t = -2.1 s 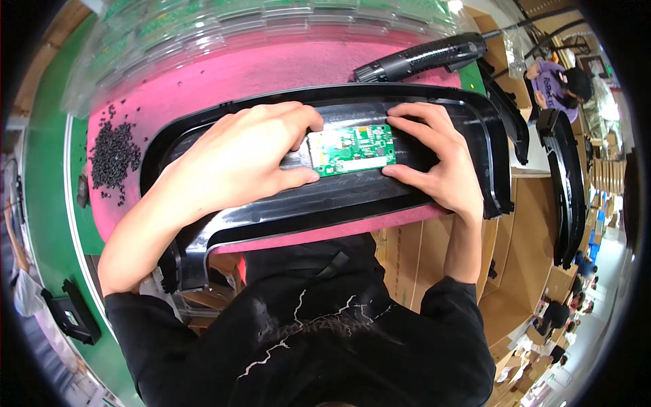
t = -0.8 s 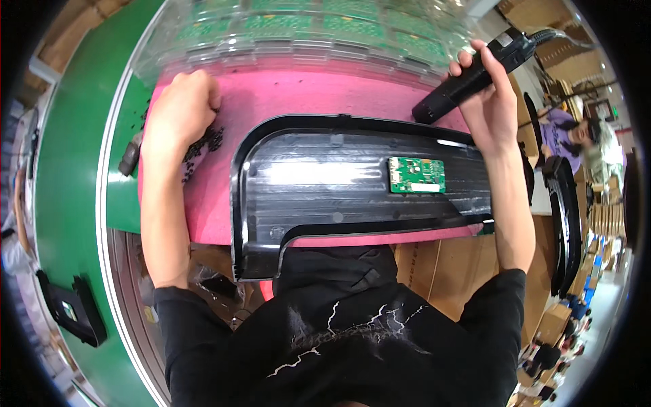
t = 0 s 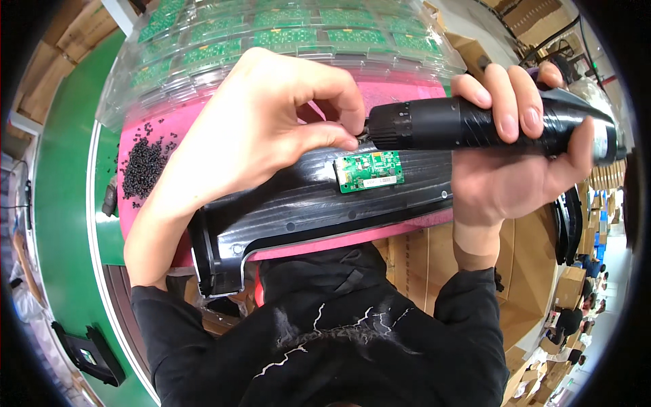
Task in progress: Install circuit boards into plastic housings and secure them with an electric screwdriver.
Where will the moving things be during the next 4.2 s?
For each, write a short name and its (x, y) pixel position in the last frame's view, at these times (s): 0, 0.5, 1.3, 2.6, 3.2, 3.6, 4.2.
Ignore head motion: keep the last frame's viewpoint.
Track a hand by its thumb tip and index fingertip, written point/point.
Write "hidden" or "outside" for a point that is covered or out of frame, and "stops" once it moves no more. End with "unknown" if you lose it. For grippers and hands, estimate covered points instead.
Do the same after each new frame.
black electric screwdriver: (488, 123) (481, 149) (493, 126) (475, 160) (473, 162) (466, 160) (455, 124)
left hand: (342, 140)/(345, 124) (339, 144)/(343, 133) (327, 154)/(341, 135) (340, 180)/(370, 149) (355, 166)/(380, 138) (350, 161)/(371, 142) (332, 106)/(325, 103)
right hand: (595, 134)/(554, 73) (604, 226)/(586, 124) (553, 129)/(510, 80) (588, 199)/(551, 134) (593, 230)/(577, 148) (592, 227)/(563, 139) (519, 125)/(435, 86)

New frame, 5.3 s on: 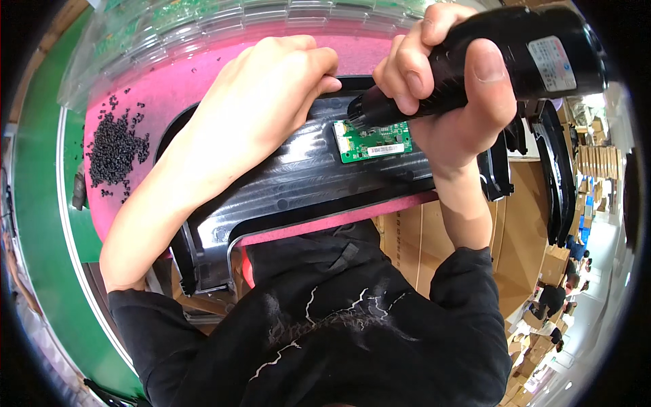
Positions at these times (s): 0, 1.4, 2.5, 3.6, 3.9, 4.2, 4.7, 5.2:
black electric screwdriver: (473, 66) (517, 153) (495, 141) (490, 110) (499, 136) (501, 158) (513, 154) (527, 136)
left hand: (329, 83)/(316, 71) (344, 141)/(346, 113) (356, 92)/(323, 86) (339, 120)/(336, 103) (330, 133)/(331, 117) (342, 145)/(339, 126) (357, 162)/(363, 125) (328, 132)/(344, 99)
right hand: (489, 46)/(422, 27) (601, 277)/(608, 151) (577, 205)/(478, 103) (511, 181)/(413, 98) (528, 203)/(423, 98) (593, 272)/(576, 151) (598, 258)/(587, 159) (572, 151)/(510, 98)

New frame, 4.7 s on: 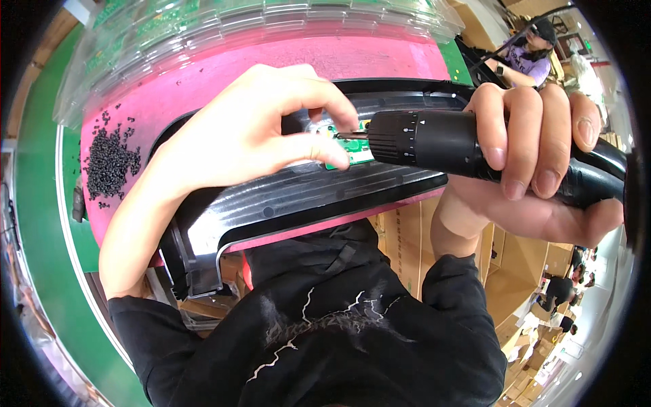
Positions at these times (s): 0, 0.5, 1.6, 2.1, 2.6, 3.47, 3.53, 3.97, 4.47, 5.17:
black plastic housing: (323, 178) (323, 178) (314, 159) (313, 176) (14, 217) (31, 290) stops
black electric screwdriver: (488, 146) (515, 126) (471, 49) (427, 40) stops
black plastic housing: hidden (567, 177) (567, 177) (567, 177) (554, 154) (556, 157) (556, 160) (550, 145) (523, 142) (327, 143)
left hand: (336, 163)/(342, 126) (310, 135)/(324, 101) (300, 124)/(320, 83) (169, 175)/(157, 166) (57, 292)/(48, 286) unknown
right hand: (597, 257)/(579, 145) (564, 139)/(494, 87) (500, 32)/(479, 33) (575, 104)/(583, 103) (540, 151)/(544, 150) (542, 165)/(555, 163) (544, 165)/(557, 164) (549, 158)/(557, 153) unknown

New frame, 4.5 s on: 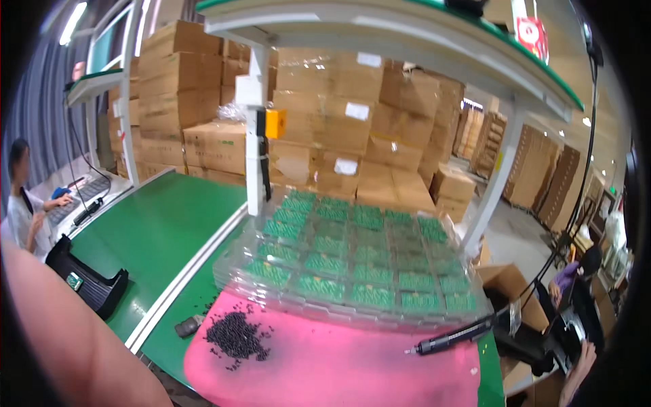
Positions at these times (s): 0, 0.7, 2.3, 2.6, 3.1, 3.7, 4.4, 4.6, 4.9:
black plastic housing: (534, 370) (385, 390) (371, 388) (380, 400) (380, 400) (380, 400) (363, 391) (368, 393) (367, 403)
green circuit board: hidden hidden (284, 203) (386, 295) (420, 361) (398, 386) stops

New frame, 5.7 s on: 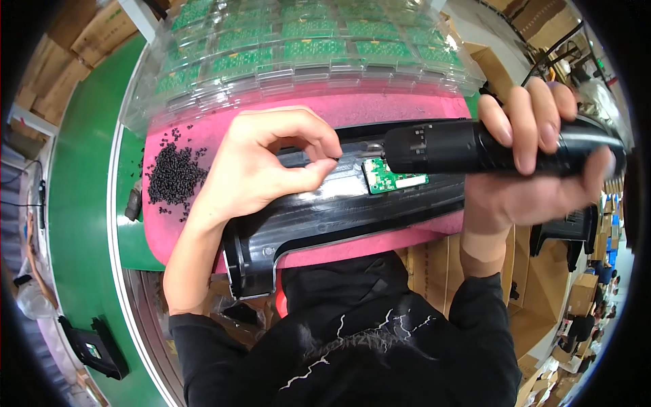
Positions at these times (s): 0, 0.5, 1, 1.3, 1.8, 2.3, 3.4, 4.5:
black electric screwdriver: (493, 147) (487, 197) (533, 130) (525, 122) (490, 102) (502, 98) (479, 108) (461, 104)
left hand: (322, 168)/(328, 150) (335, 183)/(337, 165) (324, 168)/(336, 159) (334, 178)/(356, 170) (326, 175)/(367, 166) (334, 175)/(366, 165) (362, 159)/(375, 139) (357, 132)/(351, 128)
right hand: (610, 168)/(570, 112) (601, 260)/(583, 175) (546, 115)/(504, 93) (519, 104)/(489, 92) (464, 73)/(460, 85) (538, 97)/(486, 81) (583, 171)/(539, 111) (497, 108)/(430, 87)

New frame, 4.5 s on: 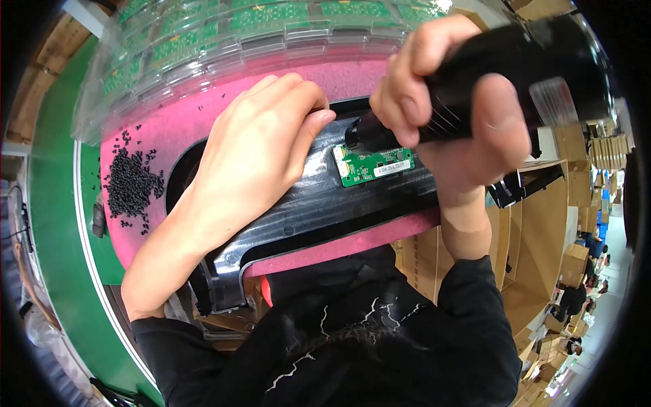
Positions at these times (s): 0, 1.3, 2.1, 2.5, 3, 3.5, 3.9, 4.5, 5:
black electric screwdriver: (478, 92) (469, 110) (480, 146) (481, 144) (476, 106) (467, 79) (460, 60) (474, 100) (478, 148)
left hand: (319, 113)/(311, 108) (317, 131)/(314, 123) (329, 150)/(329, 135) (331, 148)/(328, 134) (329, 125)/(309, 128) (321, 142)/(319, 131) (326, 146)/(320, 135) (320, 155)/(314, 141) (331, 167)/(326, 147)
right hand: (521, 94)/(413, 52) (575, 151)/(472, 55) (600, 222)/(550, 109) (605, 224)/(555, 113) (542, 130)/(432, 63) (492, 69)/(393, 41) (387, 62)/(374, 43) (552, 117)/(462, 58) (594, 216)/(564, 130)

